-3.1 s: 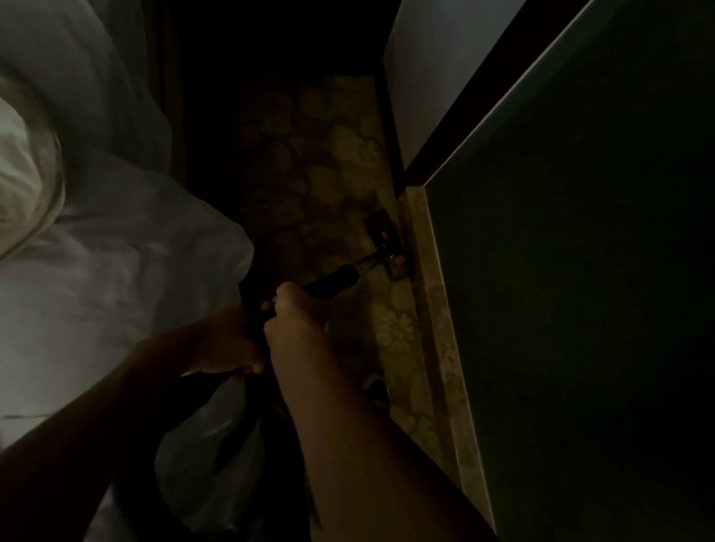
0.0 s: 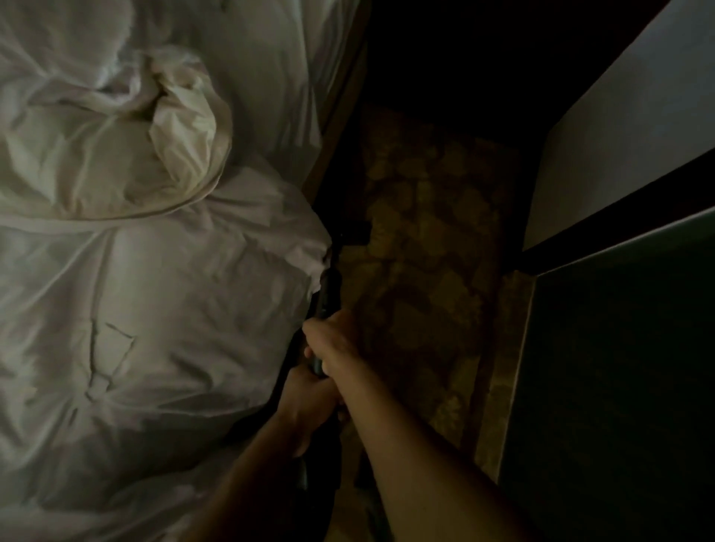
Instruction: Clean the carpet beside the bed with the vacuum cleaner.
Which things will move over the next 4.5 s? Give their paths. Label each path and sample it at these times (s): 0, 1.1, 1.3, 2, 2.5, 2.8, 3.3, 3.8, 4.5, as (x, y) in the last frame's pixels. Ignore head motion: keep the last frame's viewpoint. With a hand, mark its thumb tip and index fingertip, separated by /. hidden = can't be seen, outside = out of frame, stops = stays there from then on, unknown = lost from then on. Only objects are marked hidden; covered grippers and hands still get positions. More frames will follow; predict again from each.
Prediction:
black vacuum wand with floor nozzle and hose: (330, 295) (287, 481) outside outside outside outside outside outside hidden
left hand: (349, 384)/(348, 380) outside outside outside outside outside outside outside outside
right hand: (304, 326)/(316, 327) (270, 516)/(297, 481) outside outside outside outside outside outside unknown

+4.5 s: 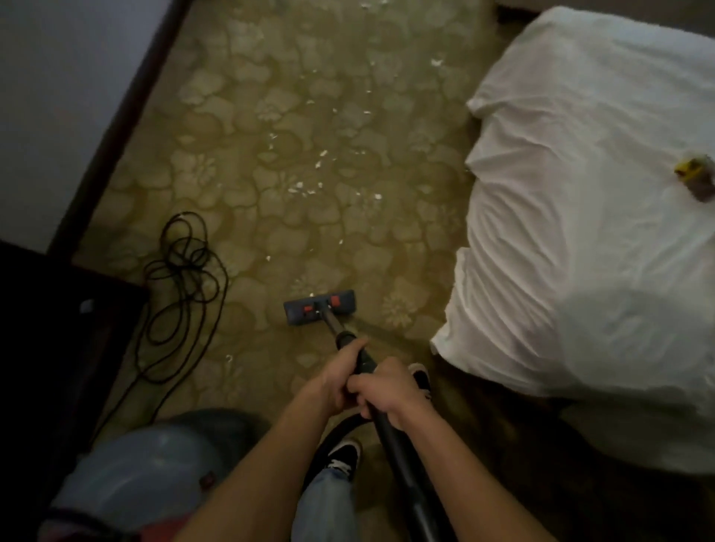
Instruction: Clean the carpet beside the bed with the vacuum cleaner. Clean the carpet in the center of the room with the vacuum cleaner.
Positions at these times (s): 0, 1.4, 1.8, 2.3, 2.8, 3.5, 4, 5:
black vacuum wand with floor nozzle and hose: (363, 360) (370, 358) (375, 389) (388, 409) (394, 405) (390, 363) (385, 343) (246, 386)
left hand: (367, 343)/(373, 364) (299, 402)/(311, 404) (268, 462)/(278, 460) (313, 448)/(323, 455) (349, 467)/(360, 466) (321, 435)/(329, 430) (317, 398)/(322, 397) (193, 468)/(209, 461)
right hand: (349, 390)/(353, 393) (384, 390)/(396, 387) (401, 425)/(407, 422) (407, 461)/(413, 450) (407, 464)/(422, 450) (418, 411)/(424, 405) (422, 384)/(425, 377) (280, 415)/(287, 405)

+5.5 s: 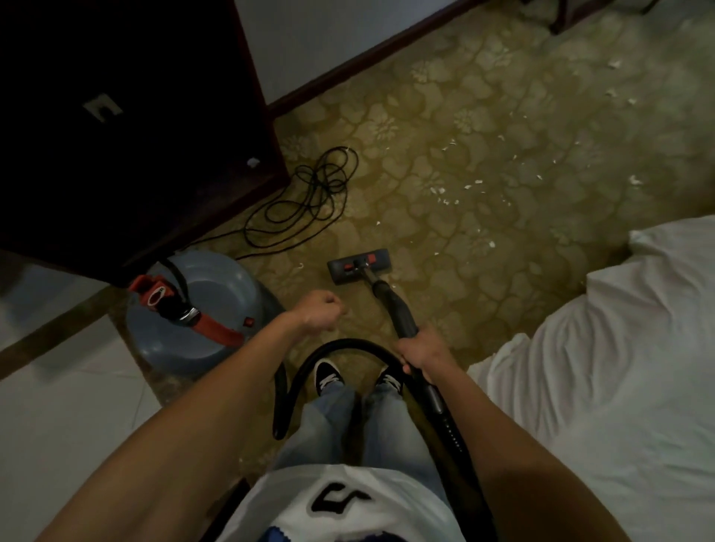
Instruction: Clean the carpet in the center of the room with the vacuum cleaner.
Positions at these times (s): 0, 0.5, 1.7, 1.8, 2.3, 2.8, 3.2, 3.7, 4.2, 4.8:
black vacuum wand with floor nozzle and hose: (397, 307) (423, 340) (425, 222) (426, 220) (429, 249) (412, 293) (357, 297) (337, 279) (404, 240) (445, 211)
left hand: (345, 304)/(347, 309) (366, 304)/(369, 309) (375, 233)/(378, 237) (375, 229)/(381, 233) (372, 245)/(377, 249) (363, 276)/(366, 281) (331, 290)/(336, 293) (312, 279)/(320, 284) (375, 241)/(379, 247) (411, 221)/(413, 228)
right hand: (399, 350)/(403, 350) (416, 378)/(420, 381) (426, 254)/(431, 257) (426, 249)/(432, 252) (425, 279)/(432, 285) (407, 329)/(416, 331) (367, 336)/(371, 337) (345, 312)/(354, 310) (407, 274)/(414, 273) (443, 240)/(451, 245)

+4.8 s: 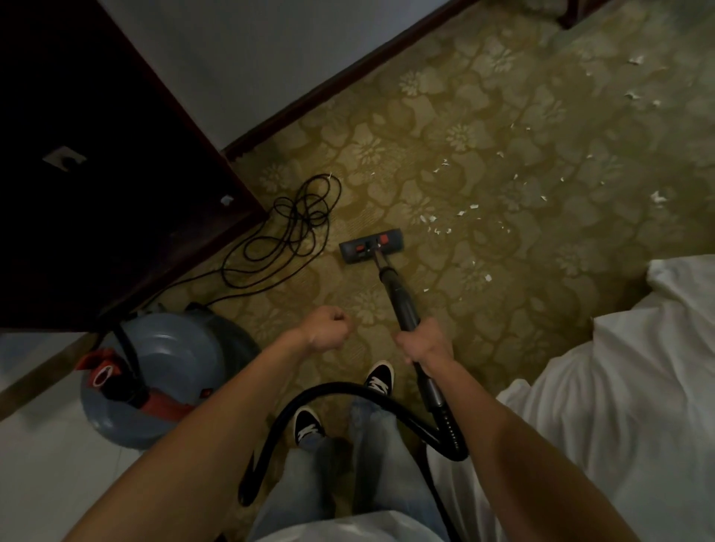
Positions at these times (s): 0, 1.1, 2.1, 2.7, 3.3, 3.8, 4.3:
black vacuum wand with floor nozzle and hose: (400, 297) (359, 316) (403, 373) (438, 411) (484, 406) (508, 362) (534, 321)
left hand: (349, 324)/(353, 331) (303, 353)/(302, 363) (324, 371)/(324, 376) (356, 380)/(351, 385) (431, 371)/(422, 375) (465, 344)/(459, 349) (476, 320)/(470, 325)
right hand: (394, 337)/(407, 337) (358, 356)/(370, 353) (393, 416)/(409, 414) (414, 456)/(424, 460) (451, 449)/(454, 453) (485, 402)/(491, 405) (518, 359)/(522, 361)

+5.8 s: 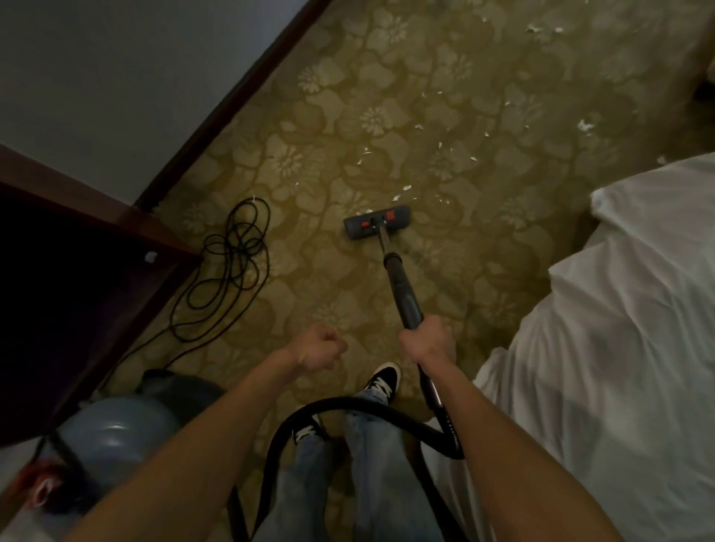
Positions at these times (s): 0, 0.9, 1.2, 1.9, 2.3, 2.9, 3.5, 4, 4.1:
black vacuum wand with floor nozzle and hose: (403, 287) (415, 264) (418, 280) (414, 236) (432, 191) (418, 225) (409, 273) (455, 231) (462, 220)
left hand: (342, 344)/(342, 349) (343, 317)/(344, 323) (347, 307)/(346, 315) (323, 268)/(322, 275) (346, 236)/(347, 239) (339, 251)/(340, 257) (327, 278)/(328, 284) (356, 245)/(356, 254) (365, 238)/(365, 246)
right hand: (406, 336)/(416, 330) (415, 306)/(430, 304) (416, 325)/(430, 322) (406, 279)/(416, 279) (422, 232)/(435, 231) (410, 265)/(419, 264) (398, 317)/(414, 317) (443, 272)/(451, 274) (451, 260)/(459, 263)

